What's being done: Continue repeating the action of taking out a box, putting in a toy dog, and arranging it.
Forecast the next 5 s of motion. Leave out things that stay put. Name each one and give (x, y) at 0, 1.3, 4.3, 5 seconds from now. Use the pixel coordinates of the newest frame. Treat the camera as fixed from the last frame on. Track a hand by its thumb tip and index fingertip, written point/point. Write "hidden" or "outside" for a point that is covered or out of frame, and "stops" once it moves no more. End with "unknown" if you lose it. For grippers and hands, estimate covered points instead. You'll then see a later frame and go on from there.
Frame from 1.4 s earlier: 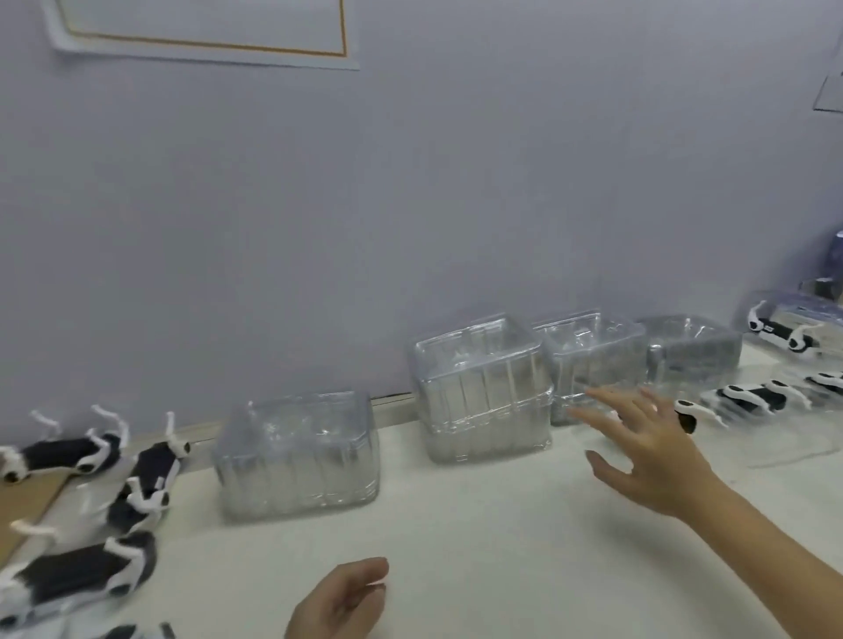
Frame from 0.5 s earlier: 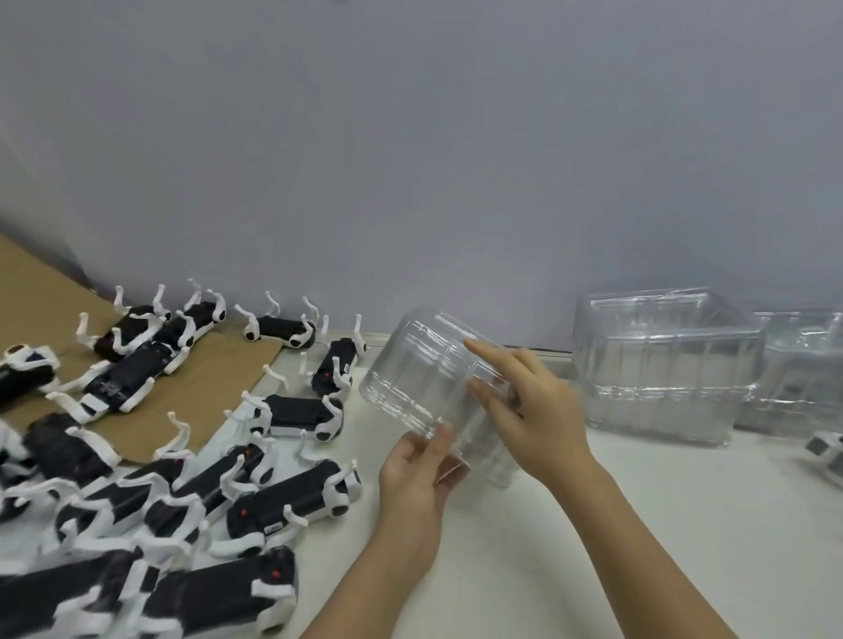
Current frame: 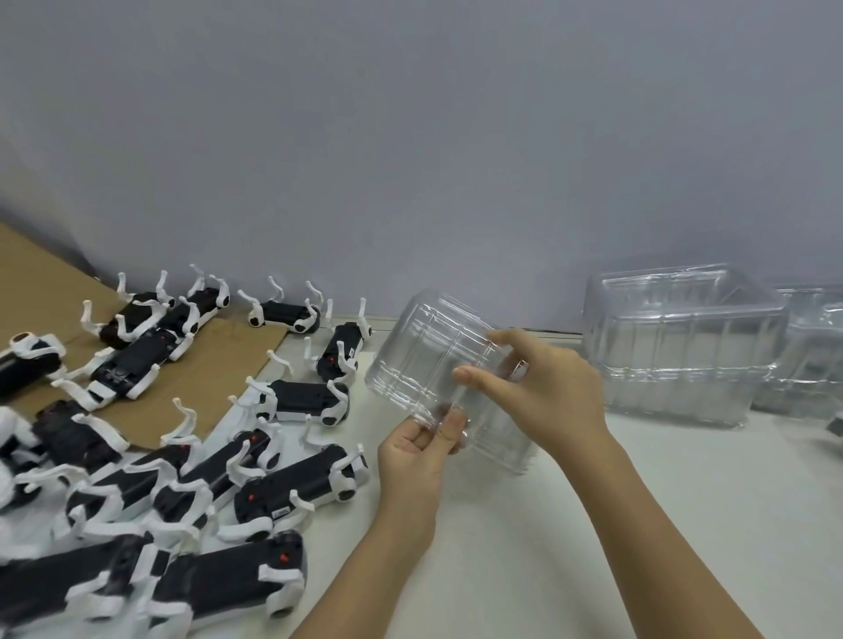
stack of clear plastic trays: (448, 378) (486, 361) stops
clear plastic tray: hidden (546, 289) (483, 490) (483, 490)
black and white toy dog: (132, 364) (132, 364) hidden (576, 304)
left hand: (463, 415)/(459, 410) (467, 352)/(447, 342) unknown
right hand: (457, 368)/(477, 328) (535, 351)/(595, 251) unknown

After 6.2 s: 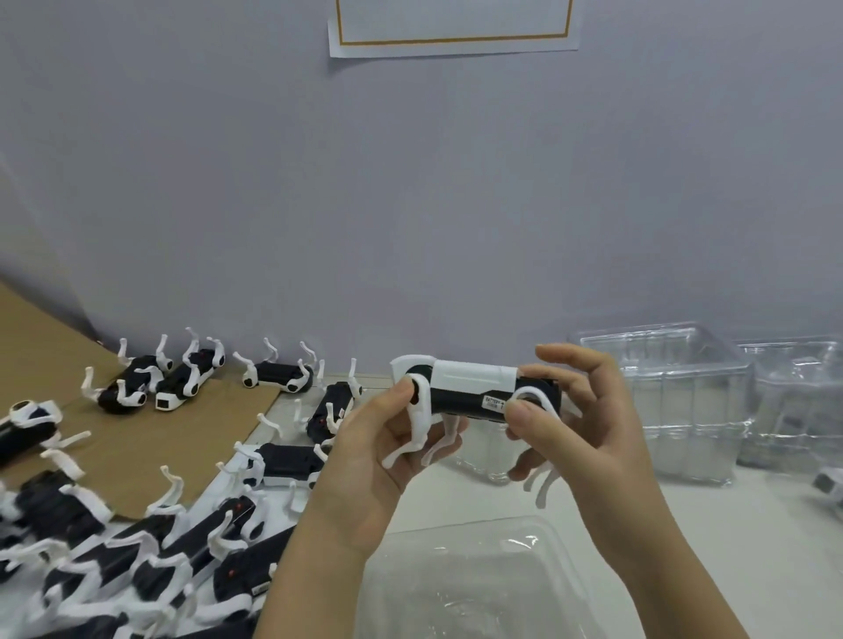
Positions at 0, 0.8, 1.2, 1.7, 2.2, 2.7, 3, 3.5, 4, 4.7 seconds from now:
clear plastic tray: (474, 584) (474, 584) (474, 584) (489, 632) (478, 542) (481, 483) (482, 484) (483, 476) (498, 528) (705, 562)
black and white toy dog: (474, 391) (470, 426) (463, 574) (473, 598) (482, 546) (477, 476) (478, 474) (484, 490) (502, 527) (725, 543)
left hand: (427, 386)/(451, 385) (420, 396)/(428, 379) outside/(440, 507) outside/(424, 502) (434, 502)/(393, 455) (453, 464)/(383, 378) (452, 486)/(376, 383) (441, 536)/(364, 391) (434, 525)/(378, 420) (604, 523)/(566, 490)
right hand: (519, 424)/(536, 357) (483, 444)/(478, 398) (496, 542)/(456, 514) (494, 569)/(455, 541) (514, 509)/(507, 464) (539, 460)/(551, 404) (535, 497)/(563, 402) (533, 522)/(581, 393) (541, 550)/(633, 491) (610, 587)/(599, 522)

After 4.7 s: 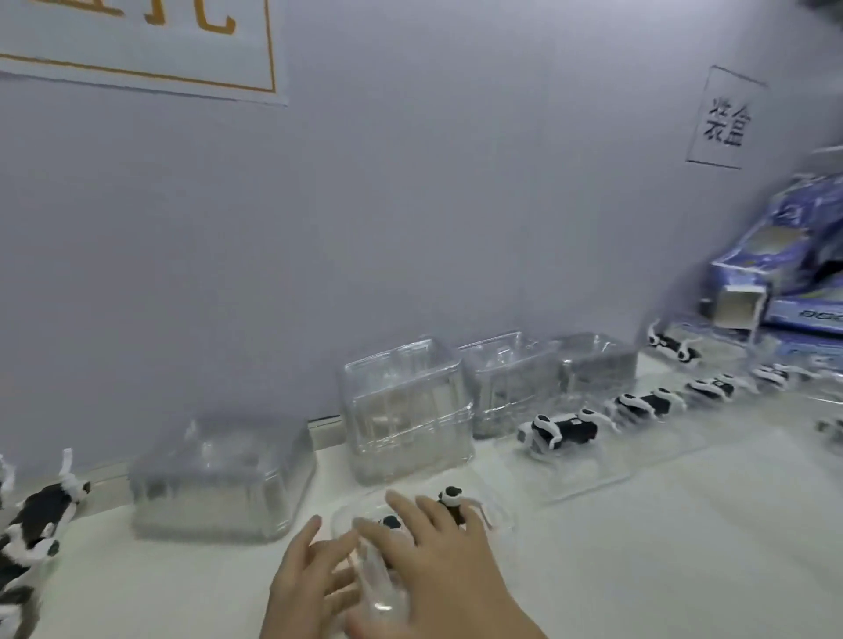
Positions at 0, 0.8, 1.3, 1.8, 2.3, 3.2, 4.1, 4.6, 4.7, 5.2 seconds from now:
stack of clear plastic trays: (224, 477) (224, 477) (224, 477) (184, 476) (166, 478) (167, 467) (191, 513) stops
clear plastic tray: (421, 540) (572, 453) (479, 480) (479, 480) (479, 480) (479, 480) (479, 480) hidden hidden hidden
black and white toy dog: (421, 520) (562, 428) (500, 445) stops
clear plastic tray: hidden hidden hidden hidden hidden hidden (203, 421) (238, 367) (182, 413) (151, 485)
left hand: (359, 538)/(337, 517) (338, 555)/(346, 535) (199, 532)/(192, 520) (173, 518)/(189, 514) (172, 507)/(180, 519) (172, 493)/(169, 498) (159, 435)/(174, 425) (25, 533)/(86, 509) outside/(73, 488) (59, 569)/(64, 563)
right hand: (364, 599)/(355, 539) (538, 483)/(522, 432) (368, 525)/(355, 493) (172, 499)/(193, 432) (155, 552)/(206, 427) (199, 470)/(220, 409) (195, 495)/(247, 371) (221, 396)/(260, 330) (179, 432)/(208, 351) (186, 457)/(219, 375)

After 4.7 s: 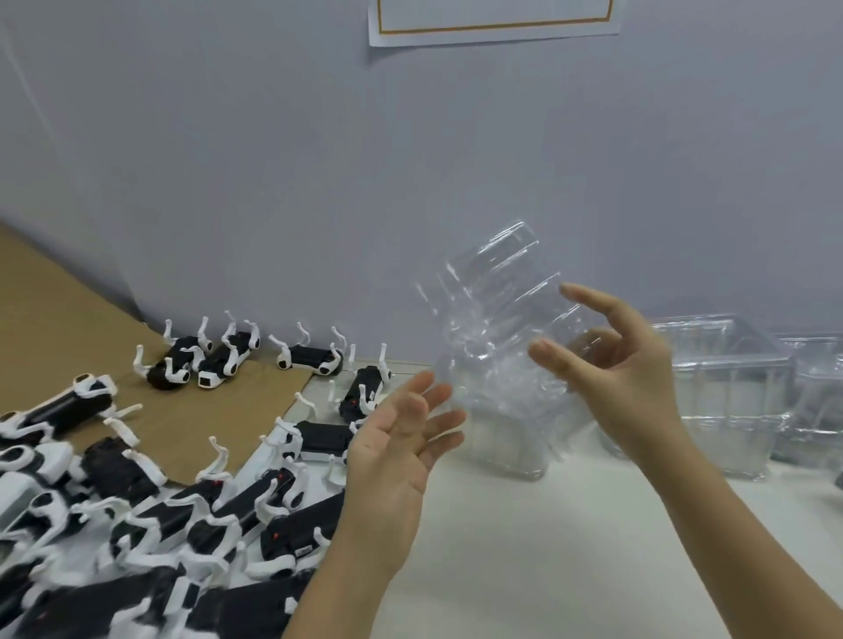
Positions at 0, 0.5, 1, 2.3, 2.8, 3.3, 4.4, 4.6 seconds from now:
clear plastic tray: (507, 336) (476, 388) hidden (480, 493) stops
black and white toy dog: (228, 356) (228, 356) (228, 356) hidden hidden hidden (511, 398) (467, 387)
left hand: (432, 397)/(438, 372) (431, 426)/(432, 423) unknown
right hand: (536, 351)/(559, 285) (539, 373)/(564, 308) unknown

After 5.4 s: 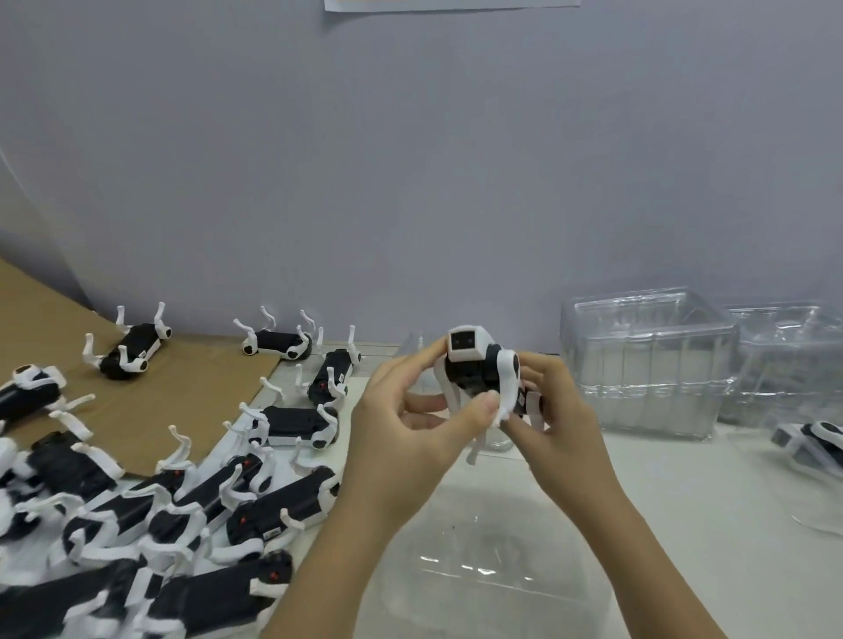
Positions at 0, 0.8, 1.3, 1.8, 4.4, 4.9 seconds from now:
clear plastic tray: (490, 564) (490, 585) (496, 576) (495, 556) hidden hidden
black and white toy dog: (485, 375) (477, 498) (474, 500) (487, 515) hidden hidden
left hand: (495, 403)/(462, 330) (474, 607)/(424, 450) (473, 592)/(421, 450) (444, 467)/(399, 431) unknown
right hand: (483, 407)/(498, 363) (489, 505)/(457, 452) (499, 504)/(465, 466) (537, 452)/(563, 416) unknown

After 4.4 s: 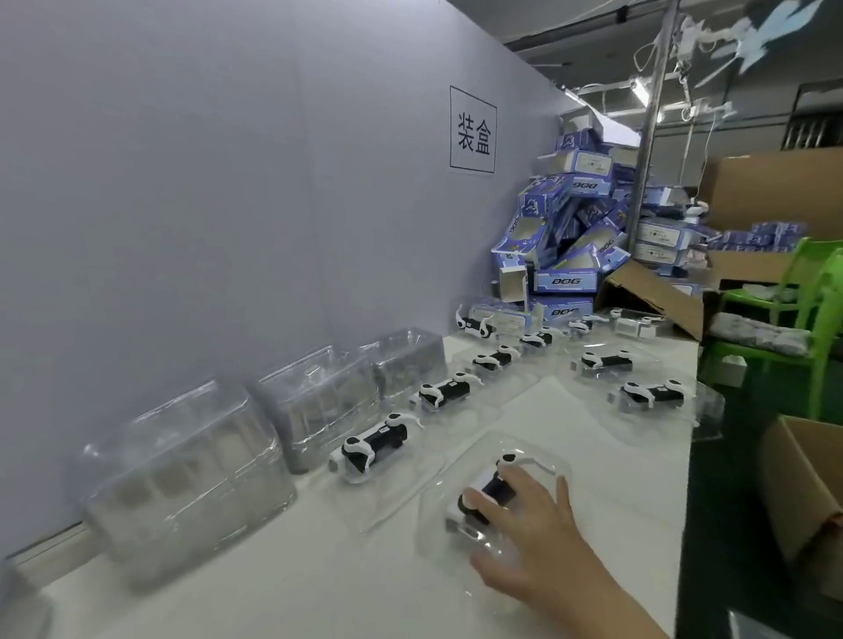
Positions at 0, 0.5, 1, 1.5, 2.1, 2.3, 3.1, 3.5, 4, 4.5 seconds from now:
stack of clear plastic trays: (20, 606) (20, 606) (20, 606) outside outside outside outside outside outside outside

